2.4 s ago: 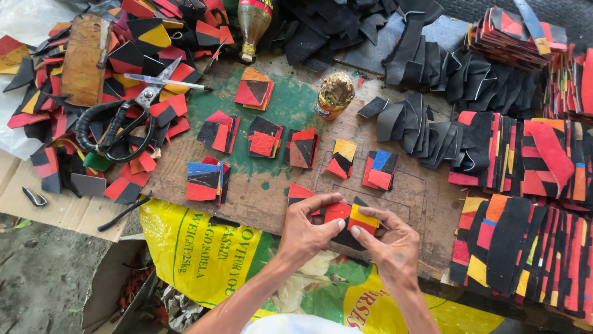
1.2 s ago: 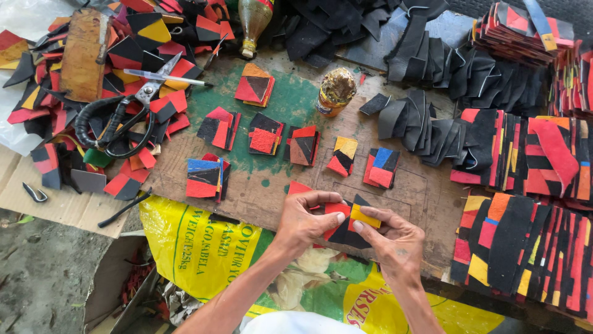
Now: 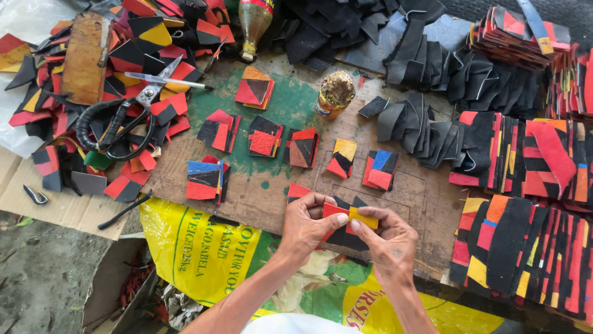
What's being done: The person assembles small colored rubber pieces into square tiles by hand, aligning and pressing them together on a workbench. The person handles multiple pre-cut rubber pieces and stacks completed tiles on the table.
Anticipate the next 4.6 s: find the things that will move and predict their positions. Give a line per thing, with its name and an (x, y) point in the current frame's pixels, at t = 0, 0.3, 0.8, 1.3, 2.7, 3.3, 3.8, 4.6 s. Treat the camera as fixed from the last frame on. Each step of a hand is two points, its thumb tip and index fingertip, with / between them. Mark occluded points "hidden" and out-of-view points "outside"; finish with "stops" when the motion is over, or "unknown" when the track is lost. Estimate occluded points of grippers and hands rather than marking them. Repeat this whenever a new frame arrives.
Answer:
red, black and yellow rubber patchwork strip: (349, 221) (349, 221) (346, 221) (350, 221) (352, 220) (360, 229) (381, 226) (354, 199)
small yellow, black and red rubber tile: (341, 158) (341, 158) (341, 158) (341, 158) (341, 158) (341, 158) (346, 152) (319, 150)
left hand: (344, 217)/(335, 204) (343, 214)/(336, 202) (342, 215)/(335, 204) (340, 215)/(338, 201) (346, 220)/(342, 203) (358, 230)/(350, 209) (340, 178)/(343, 172) (314, 148)/(322, 126)
right hand: (354, 223)/(361, 208) (356, 221)/(361, 206) (353, 222)/(357, 216) (358, 220)/(361, 208) (352, 225)/(366, 198) (362, 237)/(378, 215) (386, 232)/(389, 211) (355, 201)/(354, 182)

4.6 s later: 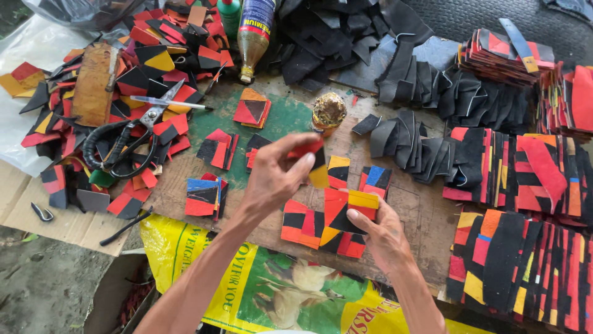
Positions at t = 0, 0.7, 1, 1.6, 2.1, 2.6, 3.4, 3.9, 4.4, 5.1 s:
red, black and yellow rubber patchwork strip: (349, 211) (380, 228) (378, 228) (374, 229) (375, 229) (375, 228) (374, 228) (373, 228) (373, 230) (369, 243)
small yellow, black and red rubber tile: (313, 163) (334, 213) (336, 216) (339, 215) (339, 216) (339, 216) (338, 215) (336, 214) (337, 214) (343, 220)
left hand: (309, 161)/(316, 141) (328, 221)/(326, 202) (334, 226)/(334, 207) (335, 227)/(337, 205) (336, 229)/(337, 205) (336, 228)/(337, 205) (340, 229)/(336, 203) (340, 231)/(335, 201) (341, 231)/(335, 203) (346, 241)/(350, 210)
right hand: (350, 213)/(350, 194) (373, 233)/(372, 222) (371, 232)/(369, 220) (367, 233)/(365, 221) (369, 233)/(366, 220) (367, 233)/(366, 219) (367, 233)/(365, 219) (365, 232)/(365, 219) (355, 241)/(359, 224) (361, 236)/(363, 199)

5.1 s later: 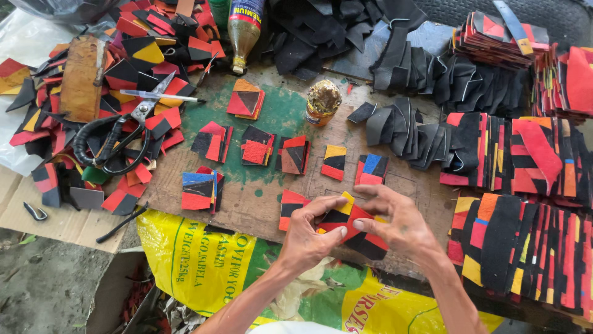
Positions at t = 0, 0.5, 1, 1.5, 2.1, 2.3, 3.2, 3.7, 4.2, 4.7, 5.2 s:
red, black and yellow rubber patchwork strip: (366, 234) (362, 233) (361, 236) (361, 242) (359, 244) (358, 242) (354, 242) (356, 243) (354, 245) stops
left hand: (343, 232)/(346, 201) (339, 224)/(338, 202) stops
right hand: (357, 227)/(359, 190) (352, 227)/(353, 193) (353, 230)/(354, 206) (355, 225)/(359, 205) (350, 224)/(360, 207) (348, 225)/(356, 209) (349, 224)/(360, 205) (351, 221)/(359, 201) (351, 223)/(359, 203) (346, 223)/(358, 207) (350, 222)/(356, 199)

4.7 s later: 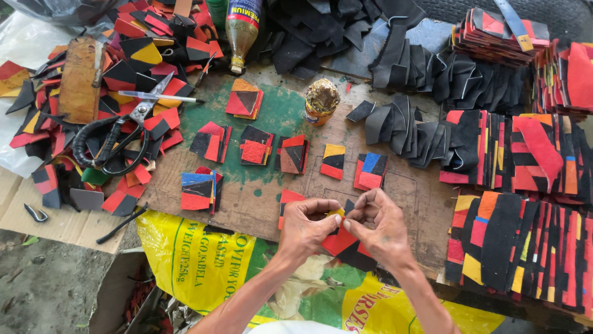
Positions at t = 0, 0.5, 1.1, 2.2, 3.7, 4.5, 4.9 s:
red, black and yellow rubber patchwork strip: (350, 249) (351, 246) (349, 241) (348, 241) (385, 237) (415, 224) (403, 216)
small yellow, black and red rubber tile: (335, 218) (333, 214) (334, 213) (333, 214) (351, 207) (373, 211) (364, 201)
small yellow, black and red rubber tile: (333, 161) (333, 161) (333, 161) (333, 161) (333, 161) (339, 161) (314, 187)
left hand: (338, 218)/(339, 207) (338, 221)/(333, 202) (337, 214)/(335, 197) (335, 211)/(331, 195) (361, 214)/(353, 193) (323, 168)/(330, 161) (317, 211)/(314, 187)
right hand: (345, 223)/(356, 206) (348, 222)/(354, 198) (347, 222)/(357, 196) (346, 229)/(351, 192) (368, 260)/(373, 237) (388, 237)/(399, 221) (377, 221)/(380, 207)

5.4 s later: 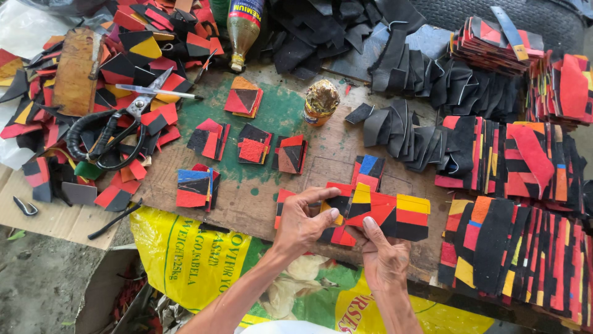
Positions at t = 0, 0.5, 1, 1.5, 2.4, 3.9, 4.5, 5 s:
red, black and yellow rubber patchwork strip: (397, 215) (398, 215) (398, 215) (398, 217) (396, 217) (395, 217) (377, 228) (378, 245)
small yellow, black and red rubber tile: (359, 202) (360, 202) (360, 202) (360, 203) (359, 203) (359, 204) (349, 214) (353, 221)
small yellow, black and red rubber tile: (337, 201) (338, 201) (339, 201) (339, 202) (338, 203) (338, 204) (328, 210) (335, 216)
left hand: (338, 213)/(339, 193) (339, 216)/(340, 190) (339, 216)/(340, 190) (342, 216)/(342, 192) (342, 215)/(339, 192) (343, 215)/(338, 194) (336, 224)/(337, 196) (339, 225)/(345, 203)
right hand: (369, 223)/(379, 206) (367, 222)/(378, 204) (368, 221)/(377, 206) (360, 224)/(376, 206) (352, 224)/(368, 207) (354, 223)/(371, 204) (405, 224)/(445, 201) (354, 230)/(356, 188)

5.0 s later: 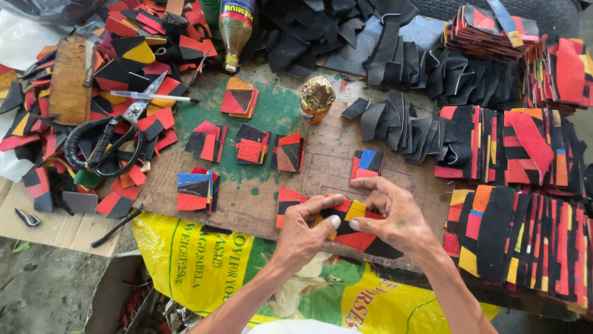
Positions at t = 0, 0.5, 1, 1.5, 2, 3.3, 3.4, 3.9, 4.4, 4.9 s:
red, black and yellow rubber patchwork strip: (377, 241) (375, 243) (375, 243) (375, 243) (374, 244) (367, 253) (367, 254) (364, 252) (360, 256) (347, 221)
small yellow, black and red rubber tile: (351, 218) (352, 218) (351, 220) (351, 220) (351, 222) (351, 225) (353, 226) (346, 229) (341, 230) (313, 208)
small yellow, black and red rubber tile: (333, 214) (333, 215) (333, 215) (332, 216) (332, 220) (333, 217) (334, 218) (326, 220) (321, 223) (295, 209)
left hand: (337, 223)/(343, 201) (340, 220)/(341, 199) (338, 219)/(338, 194) (341, 213)/(338, 198) (342, 209)/(339, 202) (338, 222)/(336, 207) (340, 227)/(337, 210) (336, 231)/(334, 215) (332, 224)/(331, 207) (297, 199)/(294, 177)
right hand: (352, 227)/(353, 185) (352, 224)/(356, 189) (352, 223)/(356, 191) (352, 221)/(359, 193) (353, 218)/(359, 199) (348, 231)/(352, 192) (348, 232)/(352, 196) (347, 232)/(348, 188) (346, 236)/(349, 189) (358, 212)/(370, 181)

